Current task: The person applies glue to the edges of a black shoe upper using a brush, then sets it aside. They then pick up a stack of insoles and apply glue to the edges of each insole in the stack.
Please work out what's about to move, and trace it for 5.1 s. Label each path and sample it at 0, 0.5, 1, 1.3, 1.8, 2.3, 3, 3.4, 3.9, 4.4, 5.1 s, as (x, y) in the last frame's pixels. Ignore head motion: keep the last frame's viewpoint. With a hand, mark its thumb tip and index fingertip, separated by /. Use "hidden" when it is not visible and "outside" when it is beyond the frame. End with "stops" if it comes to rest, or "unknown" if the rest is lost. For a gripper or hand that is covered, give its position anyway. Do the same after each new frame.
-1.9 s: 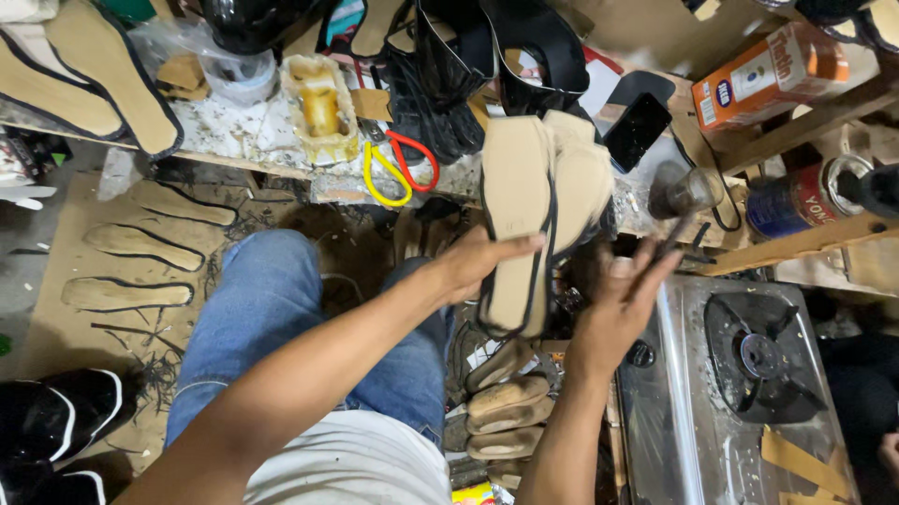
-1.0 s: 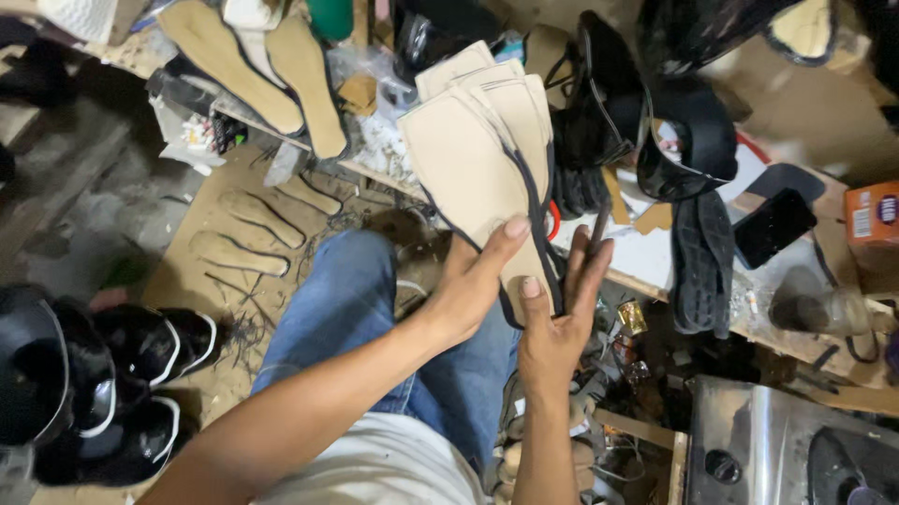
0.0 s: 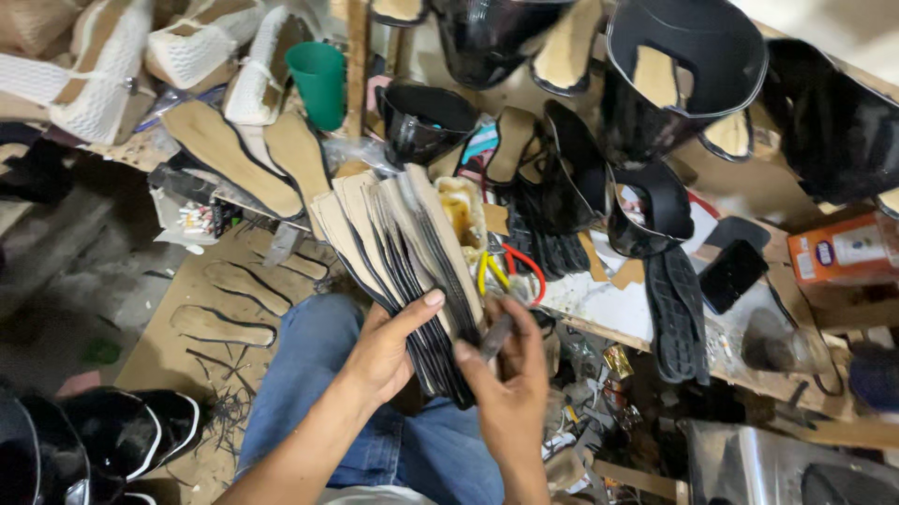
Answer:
stack of beige insoles: (405, 274) (380, 273) (370, 278) (369, 282) (397, 281) (382, 300) (385, 292) (408, 288) (412, 283) (386, 289) (369, 292)
smaller stack of beige insoles: hidden hidden hidden hidden (482, 241) (515, 211) (493, 219) stops
single beige insole with black edge: hidden hidden hidden hidden hidden (405, 306) (408, 291) (431, 285) (434, 280) (408, 288) (399, 298)
glue brush: (496, 337) (485, 320) (481, 341) (519, 267) (516, 320) (557, 260) (488, 204) (489, 209) (480, 207) (532, 201) (523, 239)
left hand: (432, 302)/(440, 285) (368, 286)/(418, 272) (383, 289)/(418, 279) (406, 329)/(414, 302) (426, 302)/(427, 282) (381, 305)/(419, 288) (429, 303)/(423, 282) (454, 300)/(457, 294) (455, 296)/(459, 287) (428, 301)/(433, 287) (384, 310)/(405, 288)
right hand: (465, 350)/(505, 303) (439, 355)/(483, 292) (470, 347)/(494, 304) (507, 293)/(517, 261) (487, 352)/(531, 295) (521, 281)/(543, 245) (471, 211)/(486, 211) (470, 207)/(478, 206) (462, 222)/(479, 223) (520, 196)/(516, 201) (504, 243)/(505, 234)

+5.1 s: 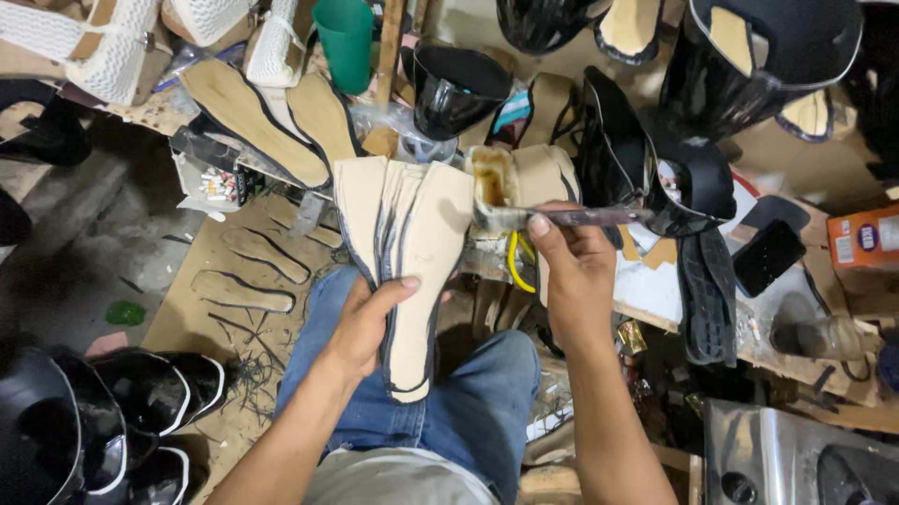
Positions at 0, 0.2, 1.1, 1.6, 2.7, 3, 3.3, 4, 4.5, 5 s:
stack of beige insoles: (396, 267) (404, 274) (414, 280) (376, 263) (360, 271) (365, 269) (372, 268) (400, 260) (405, 262) (355, 241)
single beige insole with black edge: (426, 274) (433, 285) (441, 296) (408, 278) (387, 278) (393, 273) (398, 271) (438, 263) (440, 273) (399, 247)
glue brush: (559, 217) (516, 243) (552, 233) (536, 258) (503, 179) (525, 173) (565, 175) (508, 266) (504, 255) (451, 356)
left hand: (412, 286)/(431, 263) (419, 301)/(430, 272) (429, 325)/(441, 293) (389, 302)/(404, 276) (365, 271)/(387, 261) (369, 270)/(399, 261) (376, 267)/(411, 256) (410, 279)/(425, 263) (405, 280)/(424, 272) (384, 264)/(402, 242)
right hand: (540, 221)/(539, 211) (497, 244)/(502, 225) (520, 235)/(521, 222) (502, 271)/(495, 258) (490, 203)/(504, 203) (512, 185)/(524, 187) (548, 177)/(545, 175) (488, 276)/(489, 263) (476, 268)/(472, 256) (447, 370)/(430, 350)

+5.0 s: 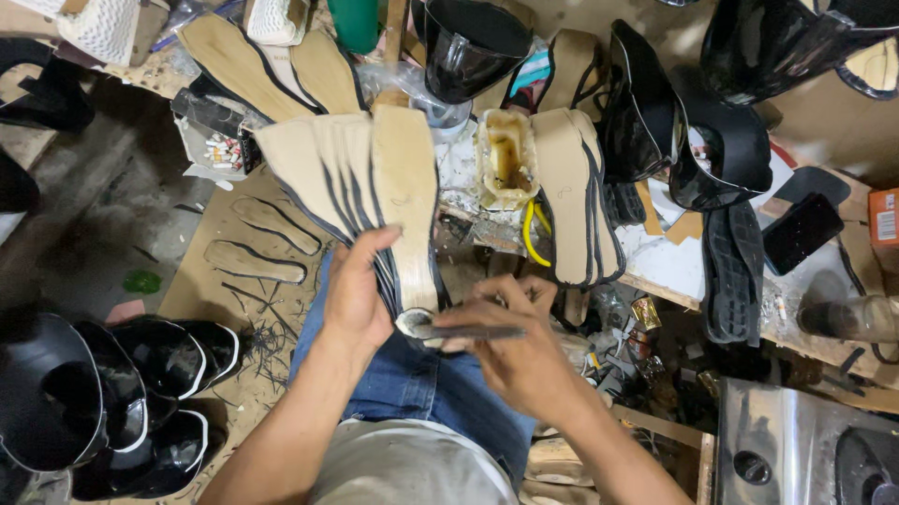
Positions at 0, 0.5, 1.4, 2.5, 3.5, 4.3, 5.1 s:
stack of beige insoles: (362, 210) (350, 199) (342, 210) (297, 193) (289, 218) (193, 261) (249, 254)
single beige insole with black edge: (409, 217) (406, 199) (399, 227) (365, 175) (337, 187) (280, 19) (289, 69)
glue brush: (461, 330) (497, 285) (464, 336) (517, 338) (476, 268) (418, 101) (394, 170)
left hand: (392, 235)/(412, 212) (382, 231)/(387, 192) (380, 247)/(388, 215) (349, 213)/(362, 190) (313, 218)/(338, 193) (199, 243)/(215, 230) (263, 243)/(294, 223)
right hand: (457, 344)/(439, 324) (485, 293)/(477, 267) (469, 349)/(440, 329) (485, 361)/(475, 339) (447, 304)/(472, 233) (382, 142)/(415, 101) (383, 202)/(407, 137)

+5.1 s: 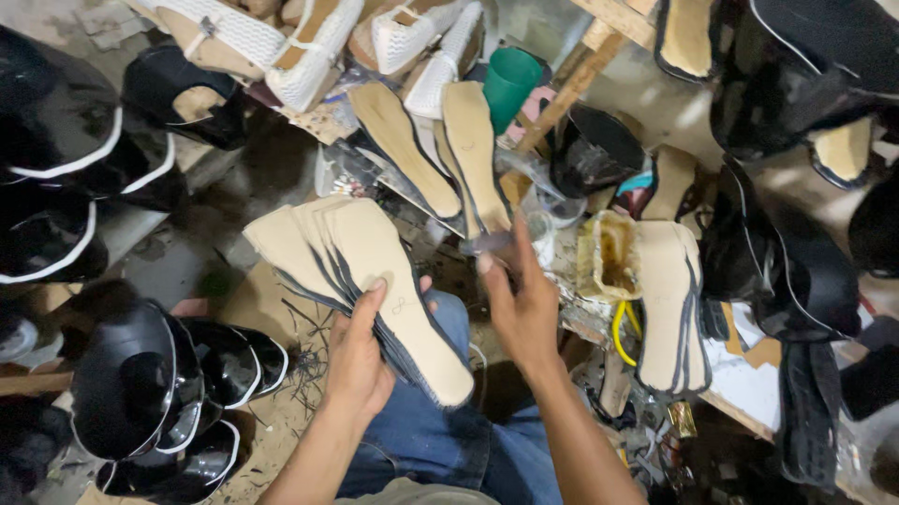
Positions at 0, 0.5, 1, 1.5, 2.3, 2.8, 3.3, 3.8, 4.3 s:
stack of beige insoles: (362, 292) (425, 272) (533, 290) (521, 275) (500, 179) (503, 183) (500, 226) (521, 230) (525, 218)
smaller stack of beige insoles: (671, 304) (671, 304) (671, 304) (671, 304) (677, 330) (659, 296) (665, 296) (676, 327) (676, 327)
single beige insole with black edge: (475, 157) (574, 179) stops
glue brush: (503, 241) (654, 324) (638, 213) (666, 198) (645, 271) (634, 307) (683, 307) (648, 271) (643, 278)
left hand: (380, 286)/(404, 271) (481, 312)/(483, 304) (570, 315)/(576, 308) (561, 295)/(567, 286) (550, 224)/(545, 200) (548, 220)/(545, 192) (540, 262)/(536, 249) (552, 255)/(546, 249) (563, 262)/(565, 246)
right hand: (486, 268)/(521, 215) (626, 318)/(654, 290) (628, 232)/(644, 191) (641, 211)/(664, 184) (622, 298)/(661, 255) (591, 338)/(648, 291) (633, 328)/(688, 292) (590, 298)/(671, 262) (600, 303)/(662, 267)

